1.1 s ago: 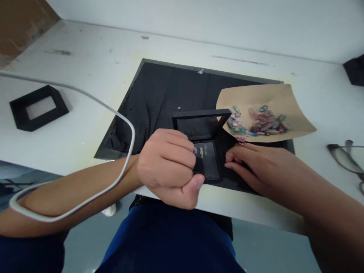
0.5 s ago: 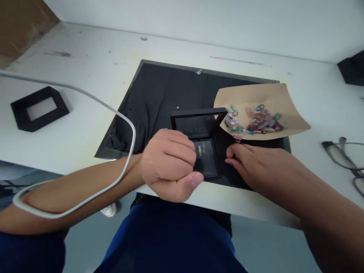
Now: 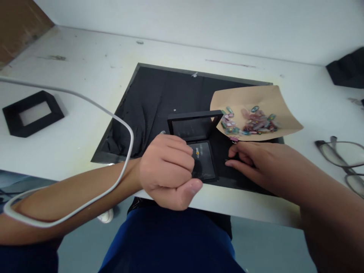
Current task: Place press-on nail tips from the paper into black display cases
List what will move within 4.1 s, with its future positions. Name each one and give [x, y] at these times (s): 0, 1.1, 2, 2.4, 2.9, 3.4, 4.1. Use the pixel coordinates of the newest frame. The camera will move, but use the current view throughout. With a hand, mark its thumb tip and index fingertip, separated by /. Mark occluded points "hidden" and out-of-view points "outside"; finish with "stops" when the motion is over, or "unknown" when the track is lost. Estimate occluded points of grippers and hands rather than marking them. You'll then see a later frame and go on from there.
blue glitter nail tip: hidden [287, 198] [224, 179] [216, 193] hidden hidden hidden
left hand: [201, 178]/[173, 189] [204, 182]/[180, 191] [222, 186]/[225, 162] [217, 195]/[214, 182] [218, 191]/[202, 187] unknown
right hand: [231, 161]/[235, 159] [282, 196]/[281, 196] [225, 179]/[229, 180] [216, 190]/[220, 189] [208, 174]/[218, 177] [224, 152]/[227, 165] [207, 165]/[209, 152]

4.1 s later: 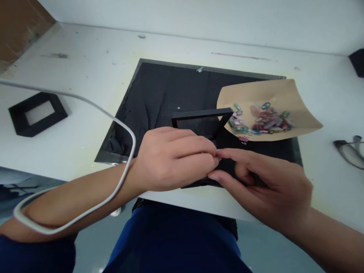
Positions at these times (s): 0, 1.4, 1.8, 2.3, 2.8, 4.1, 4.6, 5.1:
left hand: [216, 164]/[209, 165] [209, 247]/[191, 213] [217, 243]/[195, 209] [222, 239]/[202, 208] [217, 235]/[200, 207] outside/[197, 224] unknown
right hand: [214, 168]/[216, 153] [210, 175]/[200, 166] [207, 180]/[194, 170] [203, 171]/[196, 155] [199, 163]/[194, 156] [195, 157]/[189, 152] [192, 152]/[187, 154] [195, 154]/[192, 159]

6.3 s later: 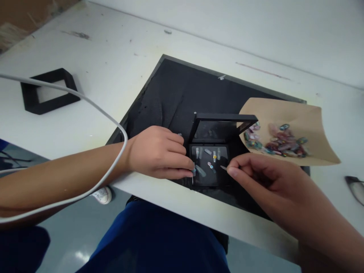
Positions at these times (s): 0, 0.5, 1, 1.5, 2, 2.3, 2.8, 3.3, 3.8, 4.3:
smoky gray nail tip: [224, 168] [220, 169] [220, 169] [204, 166] [203, 166] [201, 166] hidden hidden hidden hidden
left hand: [191, 176]/[191, 167] [192, 178]/[192, 167] [190, 183]/[183, 175] [194, 172]/[184, 170] [195, 173]/[187, 170] [195, 175]/[186, 172] [198, 174]/[182, 171] [193, 162]/[168, 163] [169, 174]/[168, 163] [169, 161]/[168, 161]
right hand: [229, 169]/[230, 175] [223, 173]/[228, 181] [223, 172]/[229, 182] [227, 172]/[232, 175] [208, 172]/[200, 162] [210, 171]/[203, 165] [210, 172]/[208, 170] [247, 177]/[256, 186] [261, 178]/[254, 193] [256, 176]/[231, 178]

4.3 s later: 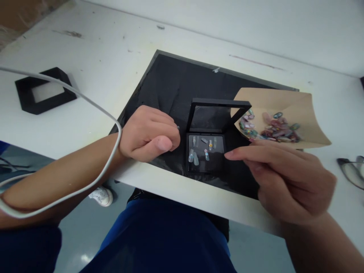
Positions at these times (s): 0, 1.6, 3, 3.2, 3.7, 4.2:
smoky gray nail tip: hidden hidden [219, 154] [215, 157] [218, 156] [212, 157]
clear nail tip with pink gem: [177, 127] [177, 127] [173, 130] [174, 133] [174, 133] [179, 135]
left hand: [167, 144]/[166, 151] [177, 145]/[152, 152] [174, 137]/[176, 130] [174, 135]/[175, 134] [174, 135]/[172, 133] [177, 140]/[182, 133]
right hand: [250, 158]/[227, 161] [252, 157]/[241, 149] [223, 165]/[217, 163] [219, 166]/[214, 165] [223, 162]/[219, 157] [220, 162]/[212, 156]

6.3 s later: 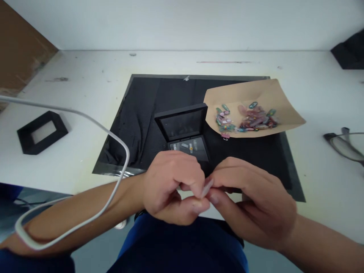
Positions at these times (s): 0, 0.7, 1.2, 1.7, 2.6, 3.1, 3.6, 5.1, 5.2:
clear nail tip with pink gem: [207, 188] [213, 170] [208, 170] [207, 178] hidden hidden hidden hidden hidden
gray-blue nail tip: hidden hidden hidden hidden hidden hidden hidden [322, 87] [314, 96]
left hand: [216, 201]/[188, 195] [213, 197]/[203, 186] [217, 197]/[192, 182] [216, 187]/[204, 189] unknown
right hand: [208, 191]/[209, 195] [217, 175]/[206, 157] [208, 181]/[199, 152] [202, 194]/[200, 162] [273, 96]/[276, 86] [250, 118]/[240, 114] [286, 94]/[270, 88] [317, 77]/[318, 88] [298, 85]/[305, 96]

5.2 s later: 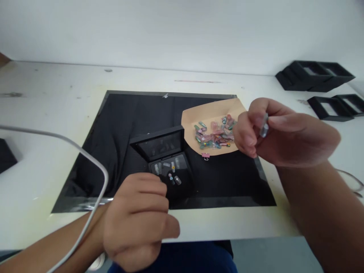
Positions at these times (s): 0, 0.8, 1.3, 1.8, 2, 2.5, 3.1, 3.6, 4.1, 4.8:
gray-blue nail tip: [264, 127] [189, 180] [186, 177] [191, 179] [200, 183] hidden hidden hidden hidden hidden
left hand: [164, 221]/[177, 233] [149, 208]/[165, 218] [137, 190]/[156, 202] [147, 197]/[164, 206] [149, 199]/[167, 206] [155, 206]/[173, 210] [156, 193]/[175, 194] [157, 187]/[174, 191] [159, 191]/[179, 193] [159, 187]/[174, 192]
right hand: [252, 119]/[259, 125] [187, 182]/[193, 185] [187, 179]/[190, 175] [191, 184]/[188, 180] [203, 182]/[209, 182] [223, 137]/[217, 128] [207, 136]/[197, 132] [211, 133]/[210, 137] [213, 133]/[213, 134] [230, 110]/[234, 122]

